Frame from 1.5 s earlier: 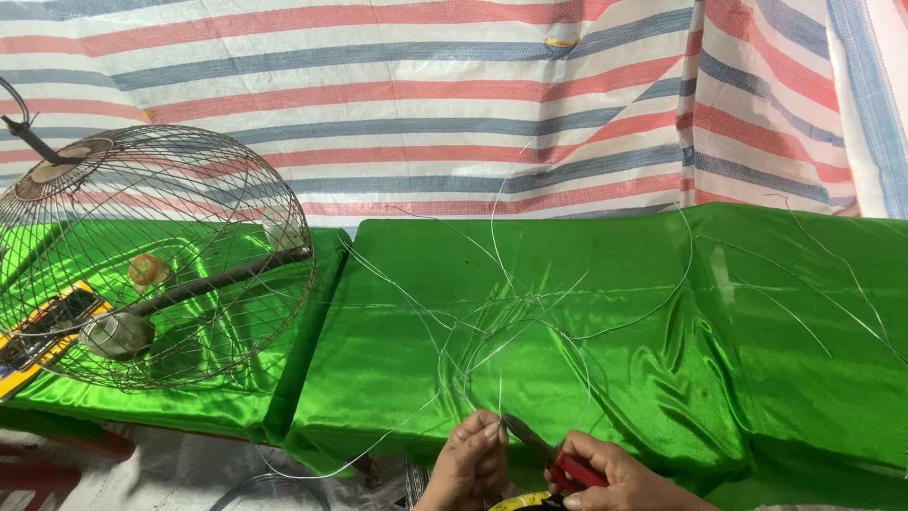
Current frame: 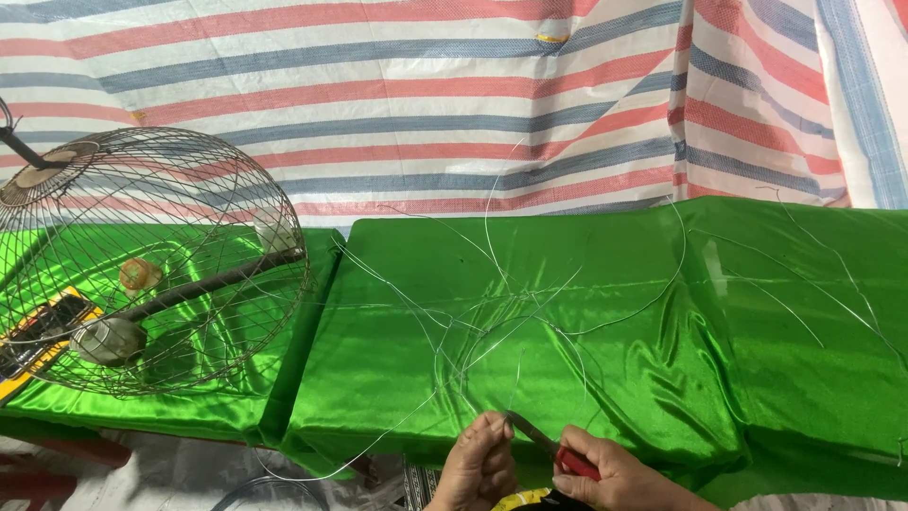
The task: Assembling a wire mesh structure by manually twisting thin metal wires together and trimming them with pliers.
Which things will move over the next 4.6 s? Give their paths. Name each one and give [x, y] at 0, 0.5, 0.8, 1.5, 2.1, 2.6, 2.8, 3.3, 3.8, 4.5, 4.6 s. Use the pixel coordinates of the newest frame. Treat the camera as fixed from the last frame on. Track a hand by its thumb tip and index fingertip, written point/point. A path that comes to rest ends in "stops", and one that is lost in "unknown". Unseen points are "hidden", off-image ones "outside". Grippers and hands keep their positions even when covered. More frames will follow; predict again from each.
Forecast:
red-handled pliers: [556, 450] [552, 441] [553, 441] [622, 405] [640, 364] [642, 371] [653, 378] stops
long thin wire strand: [511, 400] [514, 395] [517, 393] [512, 406] [516, 439] [514, 443] [526, 453] [534, 478] [422, 451] [650, 258] [654, 257]
left hand: [504, 422]/[502, 438] [506, 412]/[512, 420] [508, 410]/[516, 421] [501, 443]/[511, 453] [504, 475]/[513, 480] [499, 481]/[501, 491] [507, 487]/[518, 491] [495, 510]/[490, 499] [539, 507]/[522, 464] [633, 444]/[620, 454] [646, 443]/[632, 450]
right hand: [551, 484]/[568, 478] [545, 472]/[565, 465] [544, 471]/[569, 467] [615, 437]/[625, 432] [633, 392]/[652, 380] [626, 396]/[639, 380] [583, 437]/[574, 432] [583, 467]/[593, 480] [594, 459]/[592, 470] [623, 484]/[616, 473] [613, 478]/[602, 473]

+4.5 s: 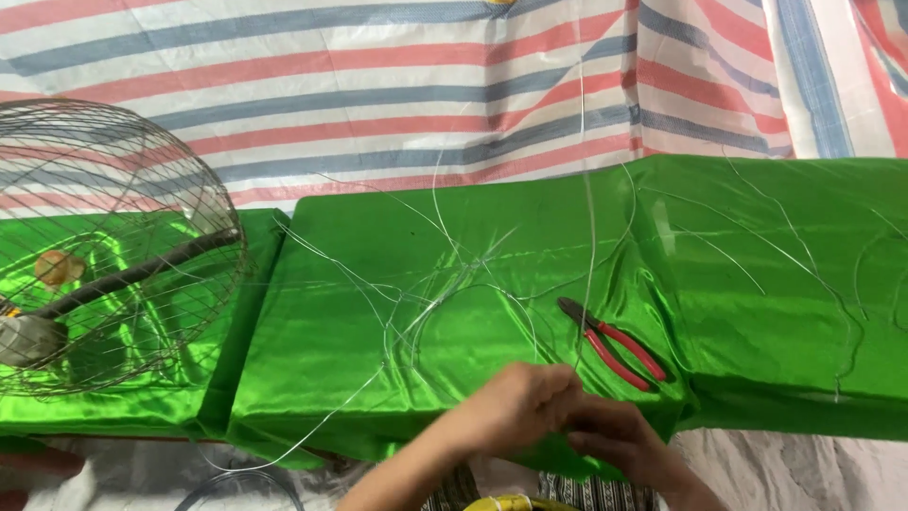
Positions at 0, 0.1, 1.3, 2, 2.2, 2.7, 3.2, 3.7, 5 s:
long thin wire strand: [589, 213] [591, 210] [576, 248] [563, 226] [558, 224] [543, 217] [542, 214] [440, 227] [621, 157]
left hand: [575, 401]/[563, 412] [585, 398]/[573, 407] [512, 411]/[506, 402] [509, 401]/[510, 401] [505, 398]/[509, 396] [509, 404]/[521, 404] [506, 407]/[515, 397] [510, 405]/[516, 411] [517, 376]/[523, 384]
right hand: [570, 443]/[564, 433] [559, 437]/[550, 434] [543, 368]/[546, 380] [523, 368]/[532, 383] [519, 370]/[528, 382] [515, 369]/[530, 386] [512, 383]/[497, 384] [489, 375]/[493, 386] [539, 350]/[519, 353]

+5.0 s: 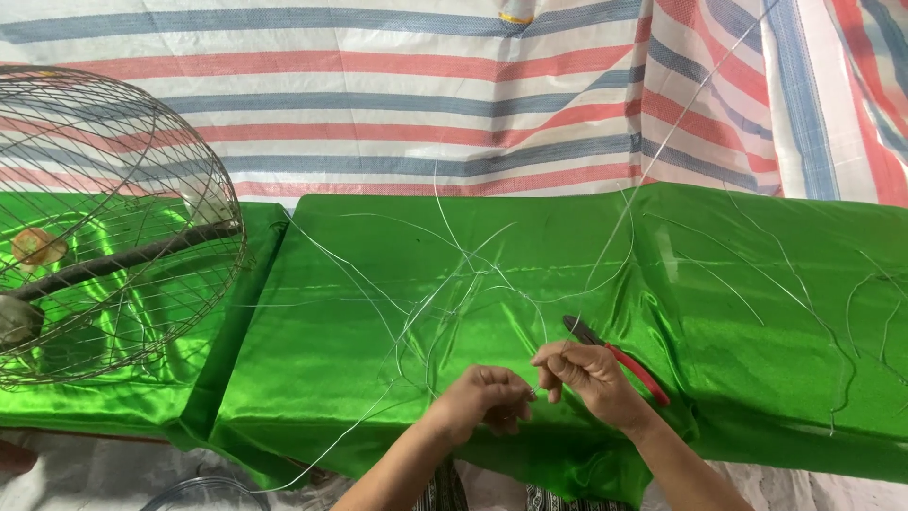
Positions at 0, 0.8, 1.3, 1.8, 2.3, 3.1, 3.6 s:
long thin wire strand: [645, 177] [685, 263] [619, 308] [572, 205] [510, 218] [634, 194] [734, 174]
twisted wire ring frame with spokes: [450, 291] [460, 274] [462, 274] [463, 278] [460, 279] stops
left hand: [524, 390]/[530, 398] [525, 376]/[536, 374] [528, 378]/[535, 373] [534, 387]/[543, 378] [533, 389]/[542, 375] [529, 377]/[526, 385] [531, 374]/[541, 362]
right hand: [552, 365]/[531, 366] [566, 336]/[553, 363] [540, 369]/[541, 382] [543, 345]/[550, 369] [534, 356]/[544, 374] [515, 383]/[504, 379] [544, 363]/[548, 375]

